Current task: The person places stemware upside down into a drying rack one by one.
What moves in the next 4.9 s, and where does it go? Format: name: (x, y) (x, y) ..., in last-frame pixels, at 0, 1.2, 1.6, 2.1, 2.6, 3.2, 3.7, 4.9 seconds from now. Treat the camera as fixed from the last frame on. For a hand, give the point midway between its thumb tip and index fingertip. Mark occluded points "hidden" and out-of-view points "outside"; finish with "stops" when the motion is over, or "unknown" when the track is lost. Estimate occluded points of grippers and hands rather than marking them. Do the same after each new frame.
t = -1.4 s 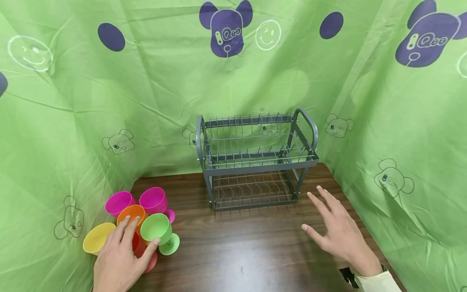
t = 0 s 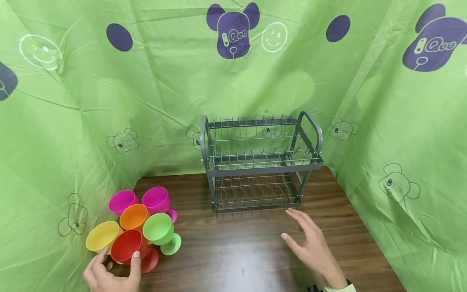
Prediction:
red plastic wine glass: (131, 250) (132, 249) (132, 249) (128, 254) (128, 259) (163, 251) (203, 246) (234, 250)
left hand: (116, 253) (125, 255) (124, 256) (120, 261) (119, 263) (158, 258) (199, 250) (237, 253)
right hand: (284, 224) (279, 231) (277, 231) (277, 231) (276, 228) (275, 225) (271, 229) (244, 247)

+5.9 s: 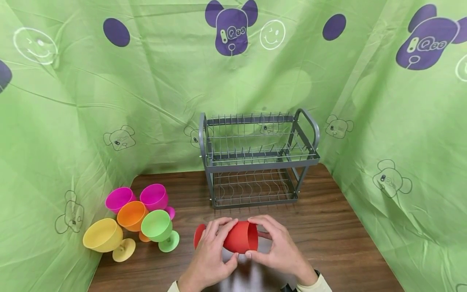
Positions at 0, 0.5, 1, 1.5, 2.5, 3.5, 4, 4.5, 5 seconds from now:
red plastic wine glass: (236, 236) (234, 222) (231, 222) (229, 225) (228, 218) (246, 152) (261, 122) (279, 115) (284, 123)
left hand: (236, 240) (226, 232) (222, 226) (222, 225) (221, 217) (242, 148) (259, 116) (278, 110) (284, 118)
right hand: (246, 239) (253, 227) (253, 227) (250, 230) (262, 220) (314, 174) (321, 150) (313, 146) (314, 147)

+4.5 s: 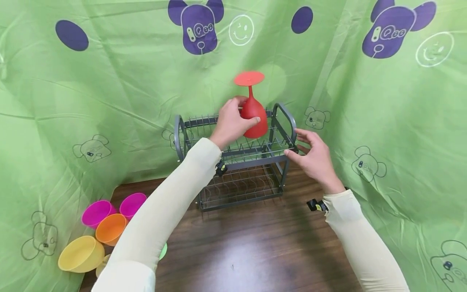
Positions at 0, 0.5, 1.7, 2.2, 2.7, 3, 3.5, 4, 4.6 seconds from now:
red plastic wine glass: (253, 112) (260, 120) stops
green plastic wine glass: (163, 251) (163, 251) (163, 251) (163, 251) (163, 251) (163, 251) (163, 251) (163, 251) (141, 239)
left hand: (251, 107) (259, 115) (263, 114) (258, 115) (226, 159) (195, 188) (158, 218) (132, 241) (133, 246)
right hand: (289, 141) (291, 141) (292, 141) (293, 142) (293, 148) (288, 161) (270, 186) (256, 205) (244, 222)

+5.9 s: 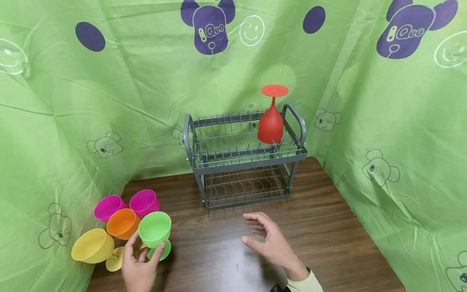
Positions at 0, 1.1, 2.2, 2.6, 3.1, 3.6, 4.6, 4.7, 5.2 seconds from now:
green plastic wine glass: (155, 232) (221, 245) (222, 236) (222, 223) (216, 227) (218, 226) (215, 179) (217, 172) (224, 130)
left hand: (149, 240) (218, 249) (224, 244) (215, 235) (209, 229) (210, 228) (209, 179) (211, 170) (220, 127)
right hand: (242, 229) (231, 241) (236, 236) (244, 228) (239, 231) (240, 228) (273, 189) (279, 181) (302, 146)

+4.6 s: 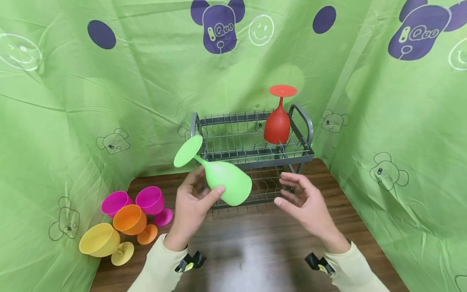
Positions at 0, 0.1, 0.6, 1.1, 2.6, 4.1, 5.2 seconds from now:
green plastic wine glass: (223, 178) (225, 171) (232, 129) (246, 117) (251, 126) stops
left hand: (215, 177) (218, 169) (228, 126) (245, 111) (249, 121) (173, 181) (119, 237)
right hand: (279, 189) (285, 182) (309, 147) (305, 138) (306, 140) (293, 181) (270, 212)

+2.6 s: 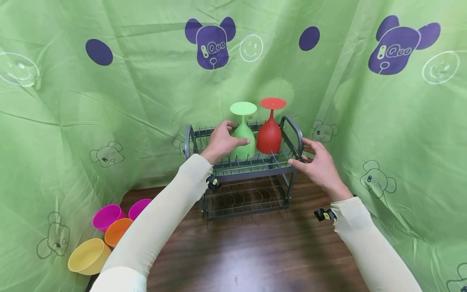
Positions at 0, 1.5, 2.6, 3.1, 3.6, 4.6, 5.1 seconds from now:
orange plastic wine glass: (117, 232) (117, 232) (117, 232) (117, 232) (119, 237) (119, 235) (120, 241)
left hand: (241, 132) (167, 190) (112, 250) (116, 246) (120, 241) (120, 240) (119, 243)
right hand: (296, 149) (284, 189) (263, 220) (260, 226) (257, 231) (253, 233) (252, 234)

